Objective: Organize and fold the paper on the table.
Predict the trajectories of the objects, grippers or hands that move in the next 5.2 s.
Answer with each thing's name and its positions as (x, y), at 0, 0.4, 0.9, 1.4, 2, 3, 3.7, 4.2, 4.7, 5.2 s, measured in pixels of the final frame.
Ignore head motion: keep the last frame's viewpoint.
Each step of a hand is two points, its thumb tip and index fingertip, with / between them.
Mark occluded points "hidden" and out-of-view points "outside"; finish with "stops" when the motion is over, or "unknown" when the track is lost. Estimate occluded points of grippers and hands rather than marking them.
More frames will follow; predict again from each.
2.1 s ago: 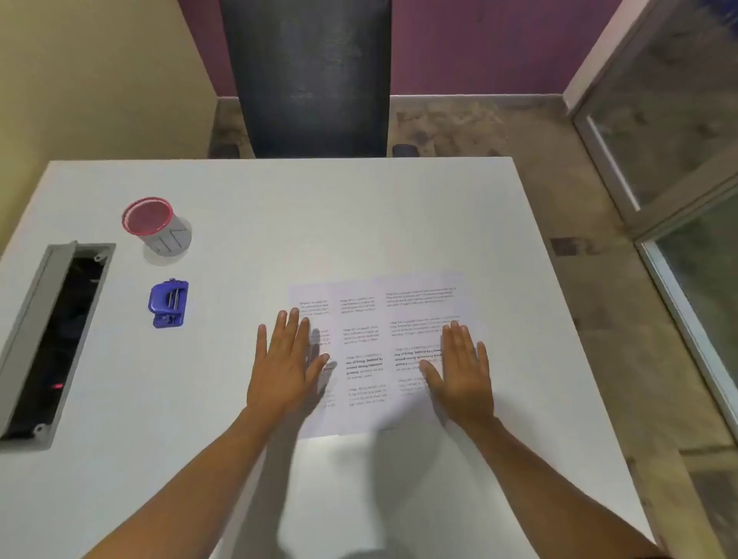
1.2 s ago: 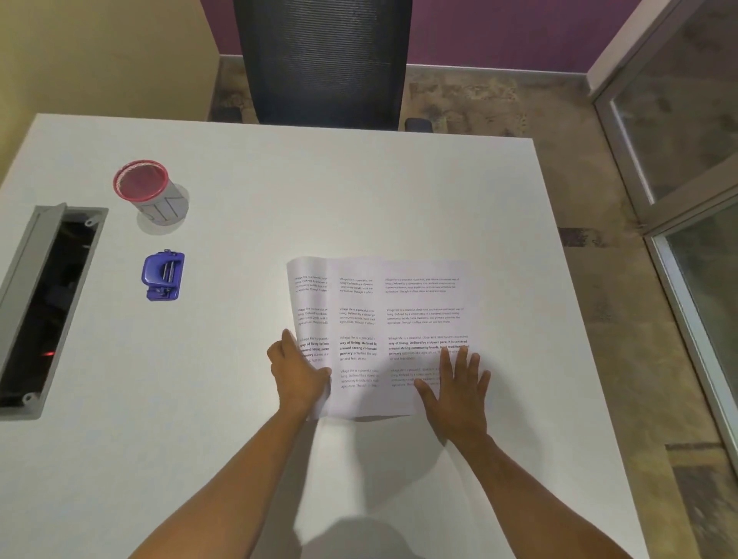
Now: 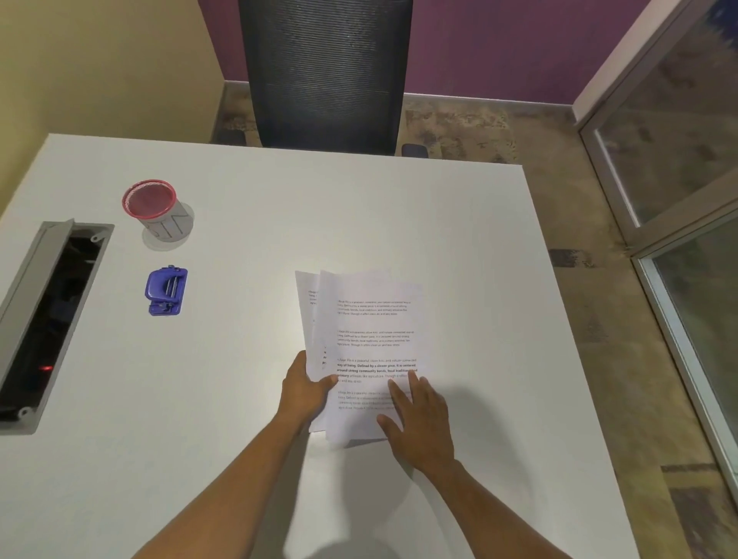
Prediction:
stack of printed paper sheets: (367, 355) (366, 380) (357, 393) (379, 378) (371, 317) (365, 361) (360, 362) (361, 356) (361, 340) (360, 337)
left hand: (337, 376)/(323, 355) (331, 399)/(324, 361) (325, 404)/(340, 359) (315, 398)/(308, 356) (299, 360)/(277, 335) (309, 380)/(285, 349) (300, 368)/(295, 346) (294, 357)/(295, 353) (292, 339)/(292, 332) (288, 352)/(290, 366)
right hand: (381, 415)/(394, 384) (420, 395)/(420, 387) (394, 399)/(384, 388) (438, 395)/(436, 359) (440, 346)/(446, 325) (412, 388)/(428, 348) (420, 370)/(416, 362) (429, 361)/(423, 359) (431, 343)/(428, 338) (431, 366)/(417, 356)

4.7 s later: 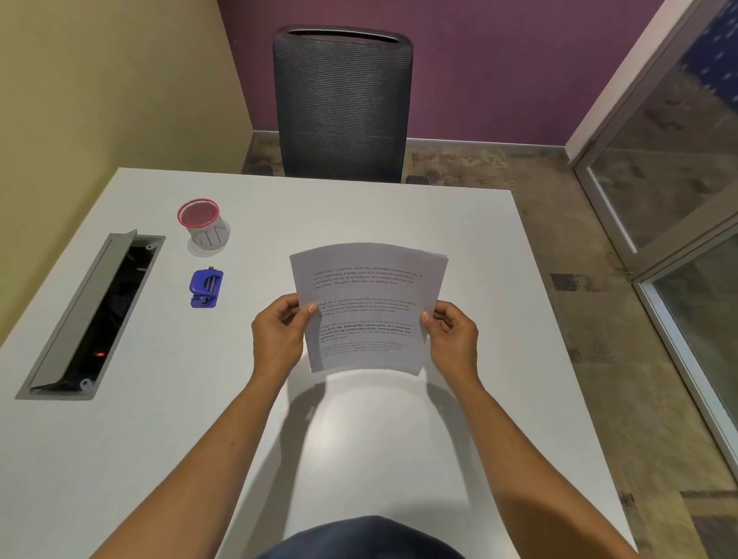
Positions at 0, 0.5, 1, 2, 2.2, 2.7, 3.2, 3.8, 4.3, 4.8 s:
stack of printed paper sheets: (368, 308) (367, 312) (370, 282) (379, 329) (380, 308) (365, 330) (365, 340) (384, 313) (388, 315) (373, 336)
left hand: (314, 305)/(314, 297) (309, 321)/(310, 334) (319, 301)/(325, 312) (297, 326)/(292, 314) (299, 319)/(295, 312) (298, 335)/(296, 324) (298, 338)/(292, 325) (304, 325)/(300, 314) (301, 348)/(293, 338) (319, 318)/(315, 300)
right hand: (425, 313)/(421, 305) (427, 337)/(414, 327) (438, 355)/(441, 344) (447, 335)/(446, 321) (448, 326)/(450, 310) (437, 347)/(432, 338) (433, 352)/(432, 336) (427, 355)/(427, 342) (427, 338)/(433, 320) (417, 327)/(416, 314)

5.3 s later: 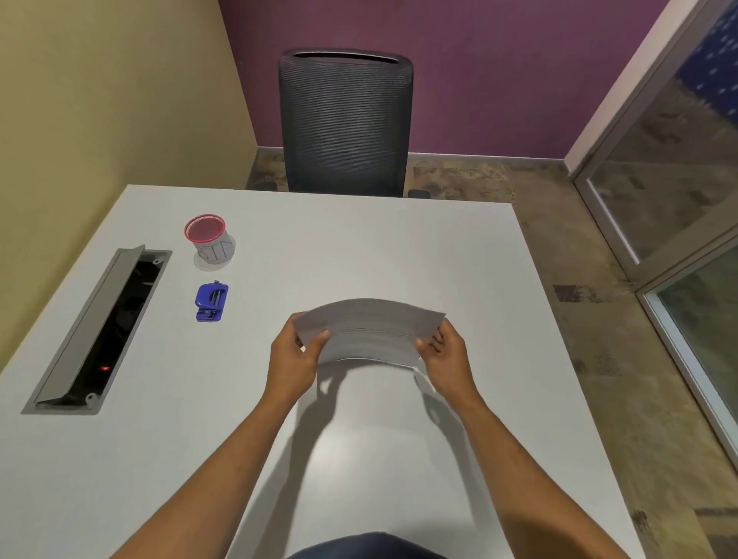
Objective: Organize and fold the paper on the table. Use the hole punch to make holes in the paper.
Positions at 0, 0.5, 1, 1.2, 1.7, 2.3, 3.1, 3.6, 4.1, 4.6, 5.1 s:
stack of printed paper sheets: (370, 332) (371, 330) (372, 311) (374, 311) (385, 312) (370, 345) (394, 317) (393, 326) (385, 338) (356, 355) (349, 349)
left hand: (326, 331)/(323, 316) (327, 322)/(328, 314) (326, 320)/(326, 312) (332, 331)/(327, 319) (304, 336)/(296, 322) (303, 346)/(301, 341) (308, 322)/(306, 313) (317, 350)/(315, 337) (303, 349)/(304, 350) (258, 336)/(261, 333) (201, 298)/(194, 296)
right hand: (418, 340)/(418, 321) (415, 338)/(413, 325) (425, 373)/(423, 355) (433, 367)/(434, 350) (448, 347)/(450, 330) (432, 357)/(431, 345) (442, 357)/(448, 347) (423, 351)/(425, 345) (418, 344)/(418, 330) (387, 345)/(386, 326) (377, 337)/(376, 326)

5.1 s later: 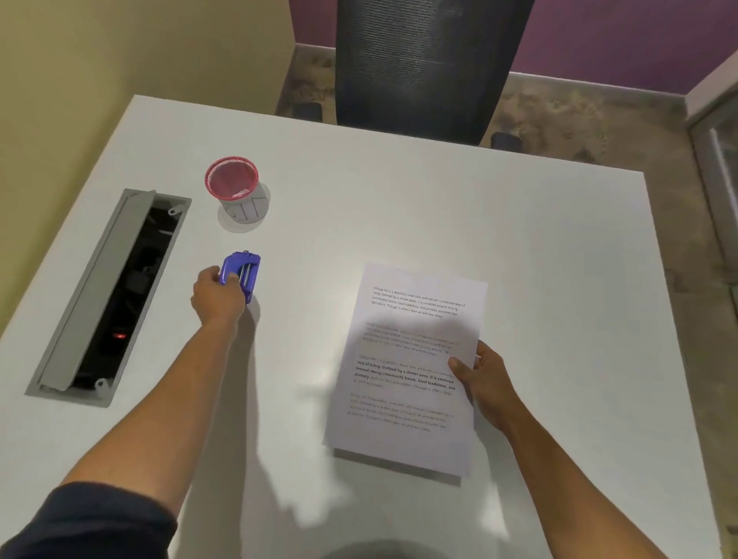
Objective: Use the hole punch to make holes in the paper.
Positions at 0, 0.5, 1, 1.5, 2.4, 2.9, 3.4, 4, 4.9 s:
stack of printed paper sheets: (409, 367) (417, 374) (447, 404) (465, 418) (459, 400) (445, 394) stops
blue hole punch: (240, 275) (262, 290) (356, 358) (389, 380) stops
left hand: (227, 275)/(218, 269) (250, 285)/(253, 283) (342, 353)/(349, 353) (375, 380)/(384, 381) (379, 378)/(383, 377) (378, 379)/(379, 372) (383, 357)/(375, 363) (377, 333)/(373, 352) (371, 332)/(368, 352)
right hand: (449, 360)/(448, 342) (461, 367)/(458, 350) (493, 398)/(489, 381) (506, 410)/(502, 393) (501, 393)/(497, 376) (486, 387)/(483, 371) stops

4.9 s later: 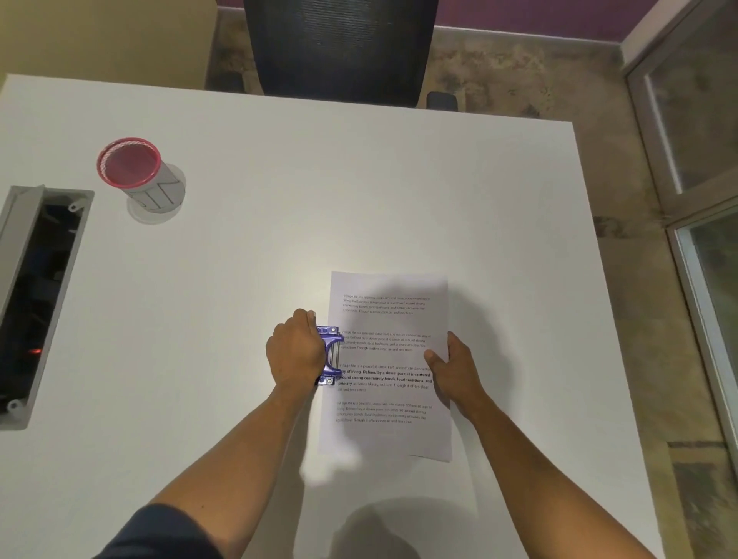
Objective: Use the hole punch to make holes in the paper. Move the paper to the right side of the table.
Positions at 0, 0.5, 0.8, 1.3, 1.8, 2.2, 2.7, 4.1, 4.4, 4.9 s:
stack of printed paper sheets: (386, 364) (386, 367) (393, 370) (400, 380) (403, 387) (436, 392) (497, 323) (533, 183) stops
blue hole punch: (329, 355) (327, 357) (323, 360) (290, 368) stops
left hand: (306, 313)/(306, 334) (327, 333)/(319, 335) (318, 349)/(317, 341) (282, 354)/(282, 346) (319, 353)/(302, 331) (396, 393)/(386, 361) (464, 325)/(456, 303) (508, 178)/(494, 165) (506, 174)/(489, 171) (502, 207)/(501, 196)
right hand: (426, 351)/(425, 337) (426, 354)/(423, 341) (435, 355)/(431, 342) (445, 372)/(439, 355) (447, 380)/(443, 359) (486, 389)/(482, 363) (544, 339)/(547, 320) (584, 182)/(588, 171) (599, 184)/(610, 171) (565, 243)/(574, 227)

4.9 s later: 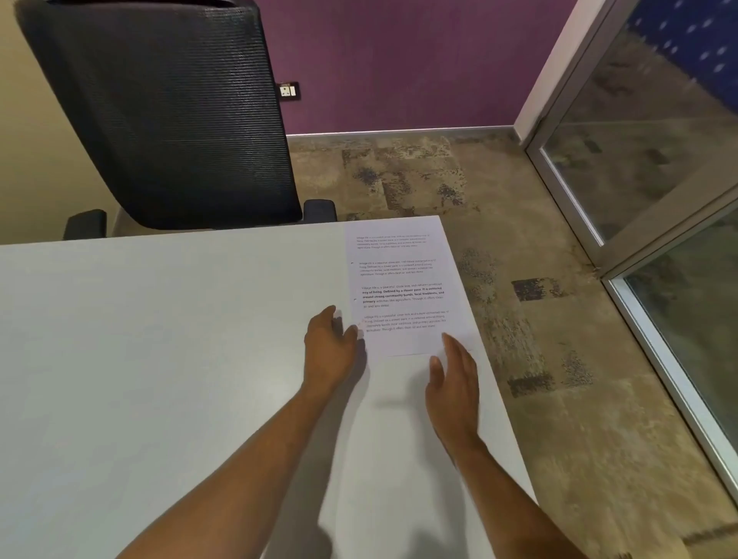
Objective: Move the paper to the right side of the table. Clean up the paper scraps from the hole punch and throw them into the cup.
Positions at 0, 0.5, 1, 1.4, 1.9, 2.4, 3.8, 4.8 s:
left hand: (352, 329)/(350, 316) (265, 498)/(263, 471) outside outside outside outside outside outside
right hand: (435, 360)/(445, 337) (351, 495)/(363, 461) outside outside outside outside outside outside

